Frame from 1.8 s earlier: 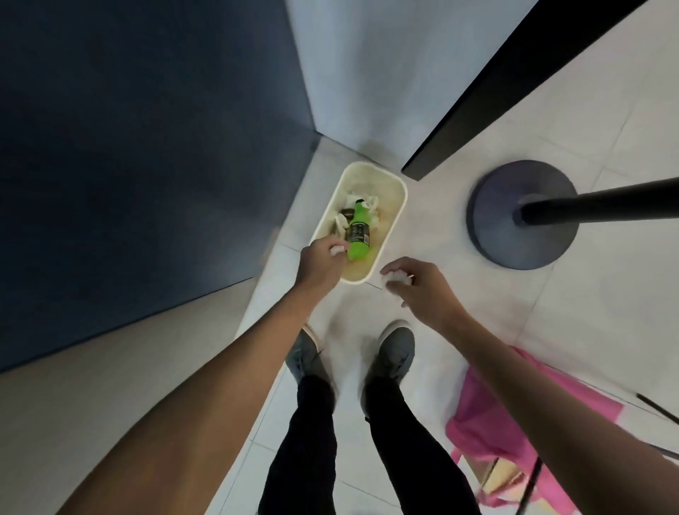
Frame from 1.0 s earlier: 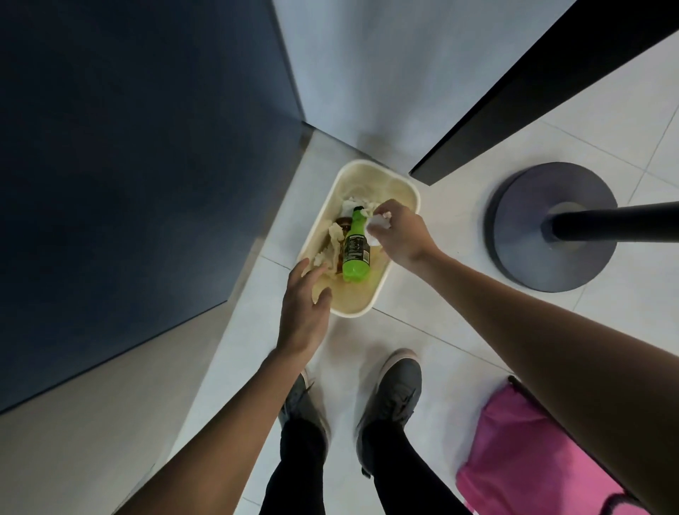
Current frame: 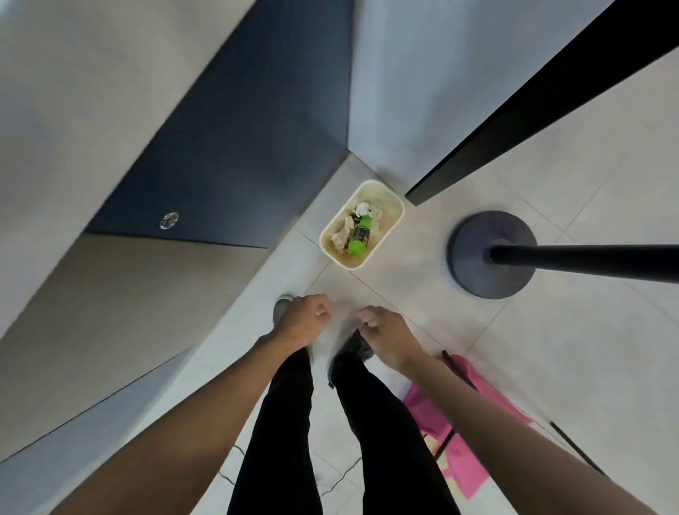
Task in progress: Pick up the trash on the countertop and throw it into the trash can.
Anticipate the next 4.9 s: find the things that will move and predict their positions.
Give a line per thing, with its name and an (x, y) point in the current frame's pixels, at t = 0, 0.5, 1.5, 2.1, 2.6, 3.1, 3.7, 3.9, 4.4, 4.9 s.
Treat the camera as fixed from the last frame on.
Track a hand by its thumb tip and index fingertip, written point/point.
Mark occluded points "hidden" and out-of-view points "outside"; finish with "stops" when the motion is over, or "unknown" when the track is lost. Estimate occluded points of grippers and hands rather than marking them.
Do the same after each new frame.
left hand: (321, 316)/(332, 314) (190, 479)/(214, 458) outside unknown
right hand: (366, 328)/(357, 320) (237, 477)/(228, 452) outside unknown

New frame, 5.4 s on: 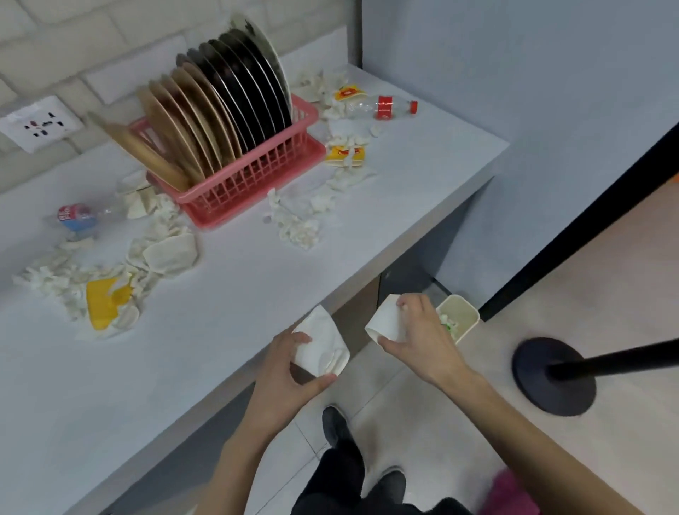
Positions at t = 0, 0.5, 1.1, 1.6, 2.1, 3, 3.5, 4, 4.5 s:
crushed white paper cup: (320, 344) (427, 300) (465, 302) (448, 331) (445, 325) (448, 314) stops
crushed white paper cup: (388, 321) (484, 318) (493, 322) (480, 341) (465, 321) (454, 321) (453, 318) (453, 314) (472, 296)
left hand: (334, 376)/(311, 340) (431, 328)/(417, 308) (461, 323)/(455, 310) (449, 340)/(440, 336) (440, 341)/(440, 335) (436, 343)/(440, 342) (443, 351)/(439, 350) (441, 347)/(441, 346) (447, 325)/(451, 323)
right hand: (378, 338)/(397, 303) (472, 326)/(496, 319) (479, 329)/(495, 324) (476, 337)/(485, 337) (464, 317)/(467, 314) (453, 331)/(454, 325) (455, 331)/(454, 324) (453, 326)/(453, 326) (473, 329)/(469, 320)

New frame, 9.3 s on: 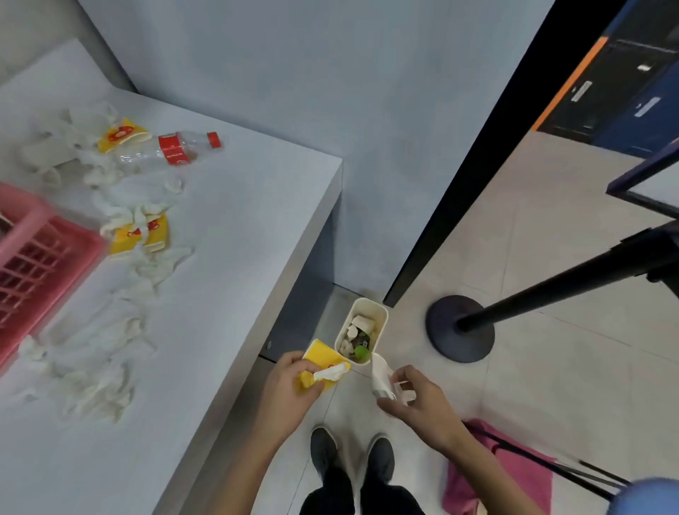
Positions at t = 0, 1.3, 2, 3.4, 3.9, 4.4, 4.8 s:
crushed yellow paper cup: (324, 364) (361, 342) (362, 342) (351, 352) stops
crushed white paper cup: (386, 380) (377, 324) (372, 321) (346, 346) (348, 339) stops
left hand: (325, 388)/(322, 379) (357, 348)/(356, 344) (356, 347)/(356, 341) (347, 324)/(350, 322) (347, 311)/(347, 310) (336, 346)/(340, 348) (337, 418)/(343, 416)
right hand: (380, 404)/(392, 386) (378, 325)/(378, 326) (371, 318)/(373, 318) (352, 349)/(352, 344) (354, 324)/(354, 316) (362, 354)/(361, 356) (378, 409)/(377, 414)

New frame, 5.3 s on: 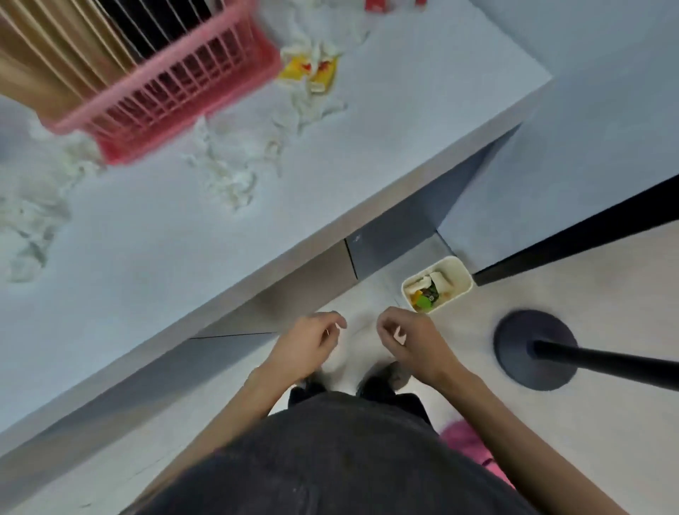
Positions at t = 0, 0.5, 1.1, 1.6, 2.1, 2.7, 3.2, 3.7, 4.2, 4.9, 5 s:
crushed white paper cup: (18, 258) (18, 258) (18, 258) (21, 262) (2, 265) outside (19, 270) (103, 268) (330, 294) (436, 308) (434, 302)
crumpled white tissue: hidden (35, 185) (35, 185) (35, 185) (34, 201) (54, 212) (82, 216) (189, 233) (334, 284) (473, 333) (466, 320)
left hand: (333, 329)/(344, 329) (127, 353)/(139, 348) outside (23, 275)/outside outside outside (14, 285)/outside (98, 288)/(87, 259) (335, 330)/(328, 288) (442, 328)/(438, 305) (440, 319)/(437, 300)
right hand: (382, 332)/(381, 337) (176, 332)/(173, 338) (55, 314)/(42, 289) (86, 287)/(84, 253) (17, 238)/outside (33, 202)/(38, 215) (68, 224)/(32, 209) (142, 222)/(181, 253) (385, 260)/(390, 308) (476, 321)/(477, 333) (470, 309)/(471, 327)

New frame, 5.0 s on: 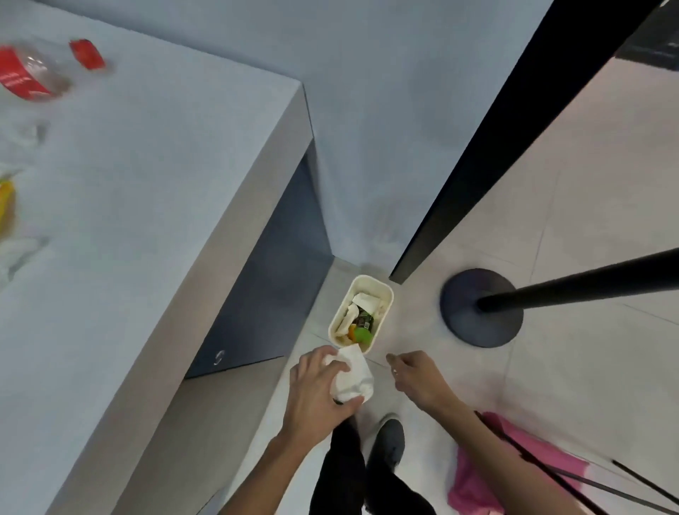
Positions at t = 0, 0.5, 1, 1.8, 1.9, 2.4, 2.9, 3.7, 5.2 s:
crushed white paper cup: (349, 374) (360, 331) (355, 332) (354, 331) (354, 331) (354, 331) (354, 331) hidden hidden
crumpled white tissue: (395, 371) (379, 337) (379, 330) (362, 299) (362, 299) (362, 299) (362, 299) hidden hidden
left hand: (364, 397)/(351, 370) (358, 346)/(357, 343) (354, 340)/(353, 339) (359, 353)/(356, 349) (358, 352)/(356, 349) (343, 350)/(347, 348) (335, 449)/(344, 438) outside outside
right hand: (390, 355)/(402, 381) (377, 321)/(378, 330) (376, 313)/(375, 327) (354, 299)/(363, 284) (355, 300)/(363, 284) (357, 331)/(361, 319) (358, 450)/(352, 425) outside outside

